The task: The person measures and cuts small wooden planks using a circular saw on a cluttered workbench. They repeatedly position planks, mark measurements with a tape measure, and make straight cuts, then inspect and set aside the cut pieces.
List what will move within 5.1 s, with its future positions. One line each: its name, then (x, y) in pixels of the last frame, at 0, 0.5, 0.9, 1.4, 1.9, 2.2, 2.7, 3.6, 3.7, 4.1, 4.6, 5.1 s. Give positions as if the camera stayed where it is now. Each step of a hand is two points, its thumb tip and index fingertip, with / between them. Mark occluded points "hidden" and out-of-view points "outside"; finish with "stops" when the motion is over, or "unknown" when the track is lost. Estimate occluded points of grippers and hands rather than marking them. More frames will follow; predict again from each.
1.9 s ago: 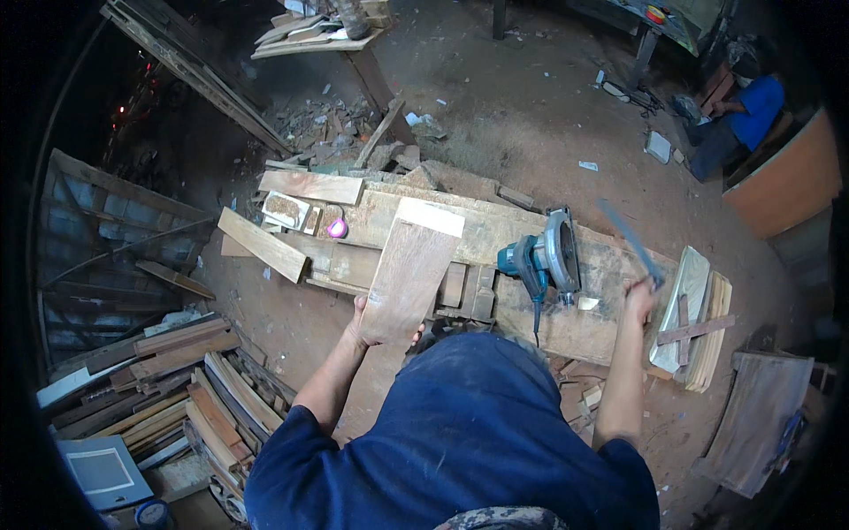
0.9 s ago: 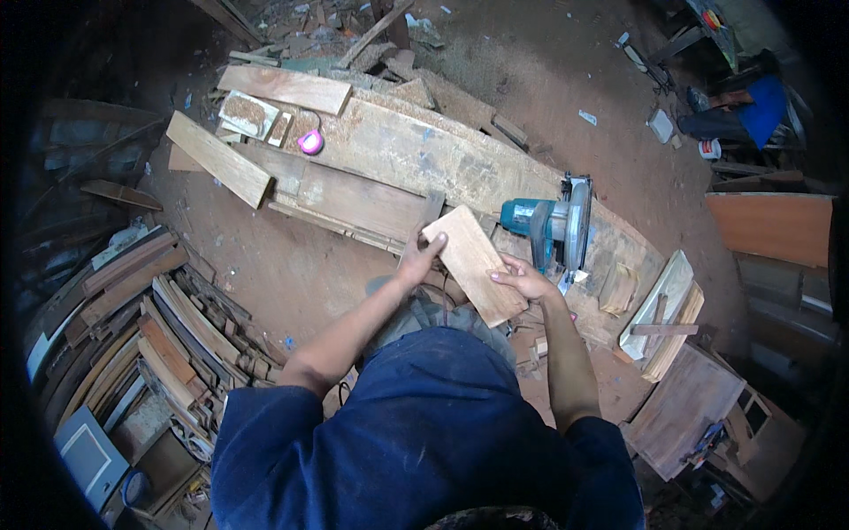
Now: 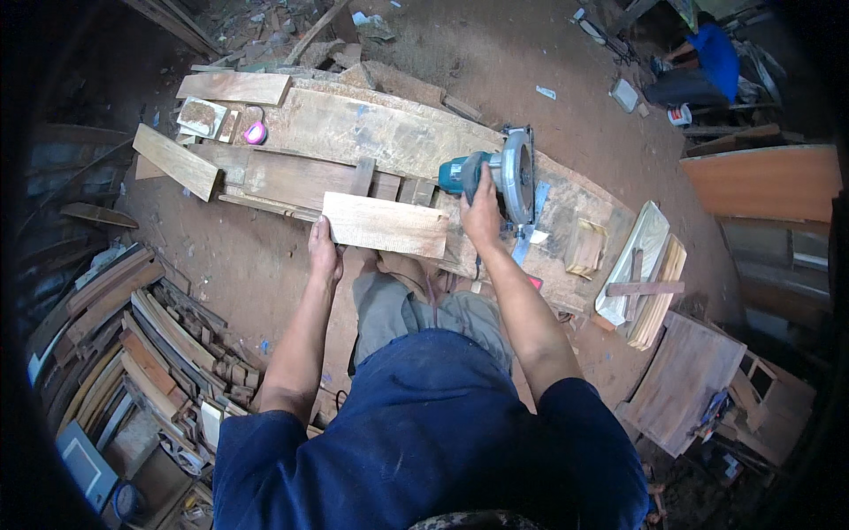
light wooden plank: (385, 225) (426, 230) (436, 207) (418, 201) (410, 203) (413, 209) (402, 203) (394, 196) (395, 193) (394, 212) stops
teal circular saw: (495, 175) (544, 215) stops
left hand: (322, 216)/(333, 210) (362, 218)/(373, 216) (377, 202)/(384, 203) (350, 185)/(357, 193) (352, 182)/(355, 186) (357, 184)/(359, 185) (357, 177)/(360, 182) (358, 173)/(361, 176) (359, 171)/(361, 175) (353, 190)/(356, 195) (344, 183)/(349, 192) (341, 185)/(345, 192)
right hand: (462, 195)/(488, 164) (528, 239)/(550, 216) (483, 218)/(494, 202) (456, 212)/(464, 198) (446, 214)/(455, 205) (454, 222)/(471, 214) (425, 216)/(461, 187) (394, 224)/(399, 168) (393, 222)/(399, 166) (391, 238)/(405, 188) (377, 173)/(385, 166) (423, 229)/(438, 204)

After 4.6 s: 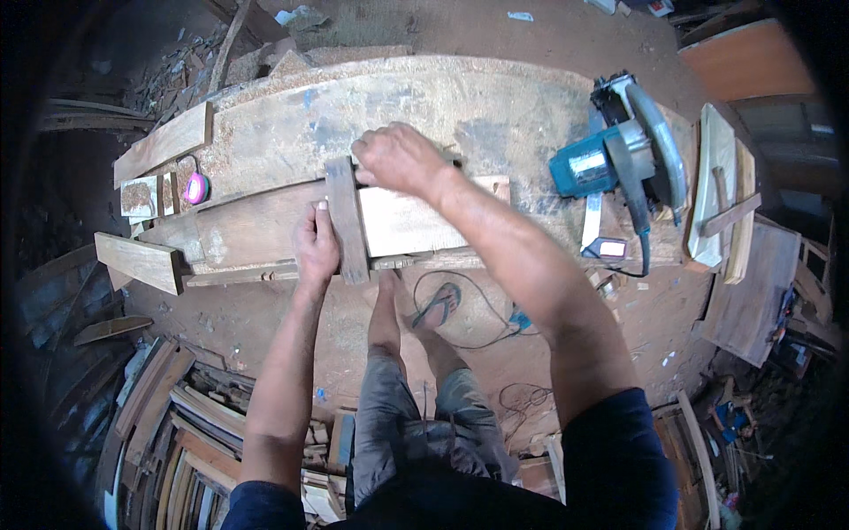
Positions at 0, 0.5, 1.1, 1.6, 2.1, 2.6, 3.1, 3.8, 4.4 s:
light wooden plank: (414, 219) (415, 223) (411, 212) (412, 207) (412, 202) (400, 202) (424, 201) (408, 201) (405, 200)
left hand: (323, 204)/(336, 212) (322, 208)/(331, 215) (318, 209)/(328, 213) (326, 208)/(331, 206) (326, 202)/(333, 199) stops
right hand: (365, 172)/(373, 158) (462, 233)/(471, 188) (457, 247)/(458, 195) (460, 240)/(459, 184) (452, 237)/(456, 173) (415, 238)/(404, 166) outside/(384, 528) (376, 239)/(359, 172) (426, 241)/(404, 165)

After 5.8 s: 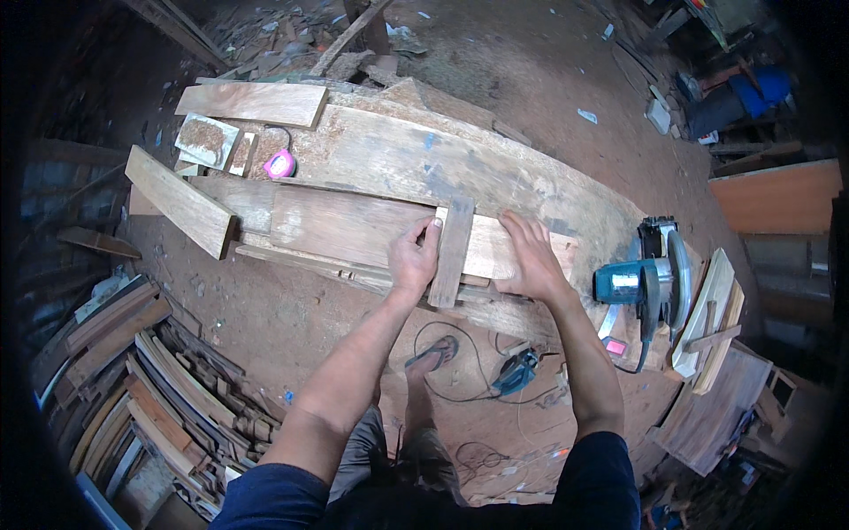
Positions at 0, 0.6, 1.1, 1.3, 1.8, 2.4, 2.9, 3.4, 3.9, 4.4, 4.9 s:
light wooden plank: (495, 249) (495, 248) (493, 246) (499, 248) (497, 244) (496, 251) (500, 242) (504, 237) (509, 233) (495, 252) (494, 236)
teal circular saw: (647, 280) (647, 280) (647, 280) (647, 280) (648, 275) (578, 349) (510, 350) (512, 335) (513, 323) (516, 308) (523, 285)
right hand: (500, 286)/(504, 217) (503, 284)/(503, 220) (497, 284)/(503, 217) (556, 279)/(610, 244) (632, 295)/(647, 282) (589, 399)/(596, 378) (516, 392)/(522, 384) (519, 374)/(524, 368) (519, 363)/(525, 355) (522, 348)/(527, 340) (532, 326)/(536, 316)

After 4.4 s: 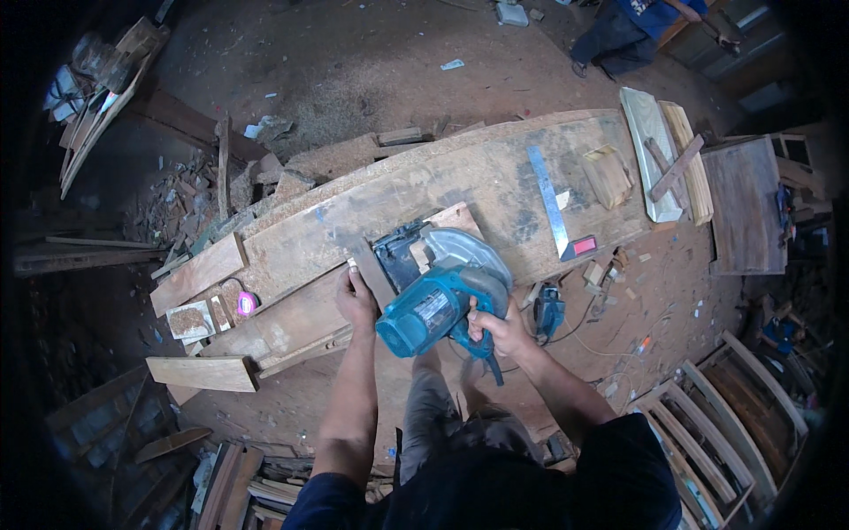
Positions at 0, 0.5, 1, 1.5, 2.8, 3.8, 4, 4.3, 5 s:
light wooden plank: (422, 252) (414, 240) (409, 239) hidden (318, 316) (386, 396) (388, 379) (380, 342) (538, 235)
teal circular saw: (443, 291) (433, 273) (428, 264) (418, 244) (543, 182) stops
squarish pinkish wood offcut: hidden hidden hidden hidden (438, 236) (456, 283) (500, 280) (625, 237) (692, 177)
left hand: (353, 269)/(357, 268) (354, 270)/(359, 269) (354, 271)/(358, 271) (360, 273)/(361, 271) (273, 310)/(281, 306) (346, 386)/(354, 360) (360, 380)/(369, 355) (346, 317)/(378, 302) (511, 195)/(516, 188)
right hand: (470, 316)/(472, 307) (462, 297)/(463, 286) (455, 283)/(454, 277) (450, 259)/(443, 248) (462, 258)/(445, 204) (480, 251)/(451, 256) (518, 281)/(492, 263) (620, 248)/(624, 237) (595, 197)/(614, 172)

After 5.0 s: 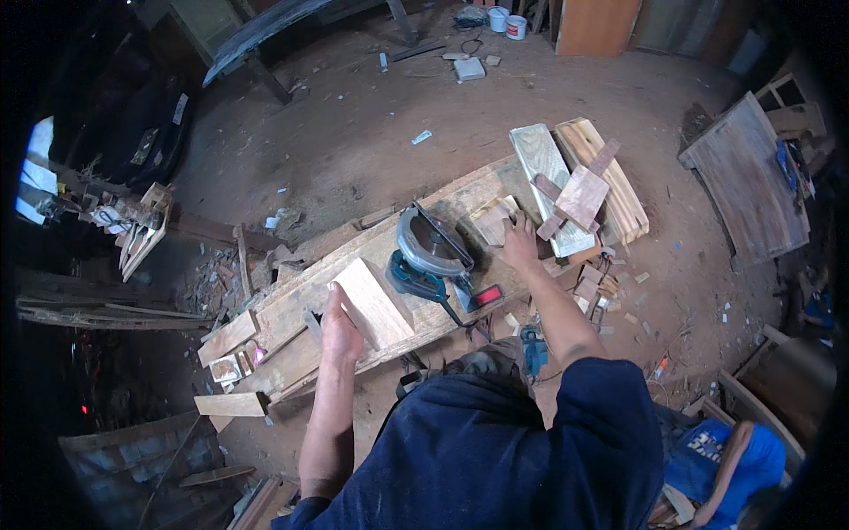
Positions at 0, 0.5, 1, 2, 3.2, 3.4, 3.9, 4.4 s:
light wooden plank: (373, 305) (390, 288) (399, 334) (394, 307) (399, 330) (379, 309) (375, 288) (387, 325)
short tan wooden block: (497, 221) (458, 242) (404, 335) (397, 316) (399, 335) (378, 310) (378, 293) (398, 323)
left hand: (335, 285)/(357, 275) (342, 284)/(348, 280) (374, 316)/(371, 301) (367, 297)/(351, 284) (374, 324)/(355, 296) (341, 294)/(349, 279) (327, 271)/(352, 264) (363, 306)/(354, 291)
right hand: (495, 249)/(510, 220) (451, 273)/(475, 229) (407, 356)/(411, 306) (405, 350)/(392, 304) (405, 377)/(389, 305) (402, 335)/(384, 289) (396, 336)/(379, 280) (410, 351)/(393, 302)

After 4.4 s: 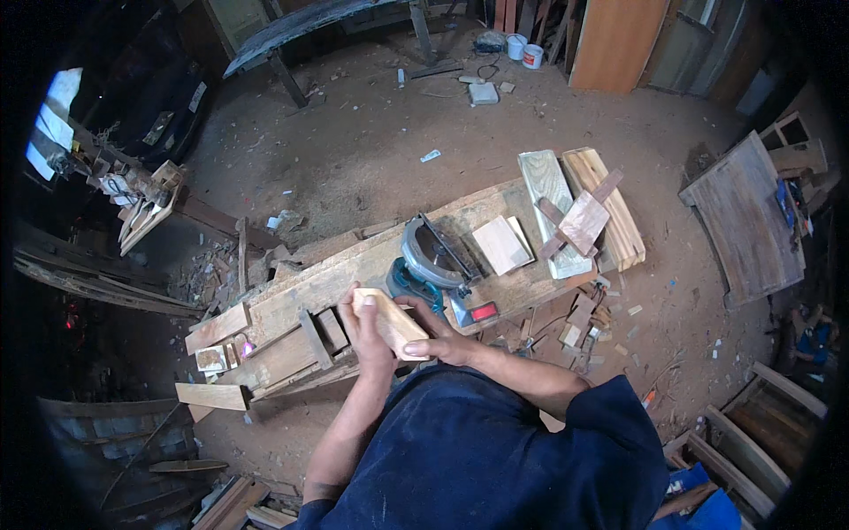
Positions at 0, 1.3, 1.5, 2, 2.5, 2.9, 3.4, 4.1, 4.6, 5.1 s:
light wooden plank: (386, 326) (501, 237) stops
short tan wooden block: (399, 322) (496, 244) (496, 244) hidden hidden hidden hidden hidden hidden hidden
whitish stained wooden block: (211, 359) (211, 359) (211, 359) (211, 359) (209, 354) (198, 357) (181, 361) (213, 326) (221, 310) (216, 319)
left hand: (368, 300)/(359, 286) (365, 432)/(376, 443) (365, 419)/(375, 427) (292, 388)/(298, 393) (229, 339)/(222, 360) (193, 354)/(207, 355) (183, 397)/(194, 361) (255, 394)/(223, 359) (247, 365)/(241, 335) (223, 329)/(232, 320)
right hand: (409, 349)/(396, 301) (454, 301)/(459, 283) (394, 333)/(390, 320) (355, 336)/(360, 330) (349, 367)/(355, 361) (343, 369)/(348, 364) (251, 350)/(255, 336) (214, 277)/(197, 292) (223, 294)/(226, 297) (228, 313)/(230, 294)

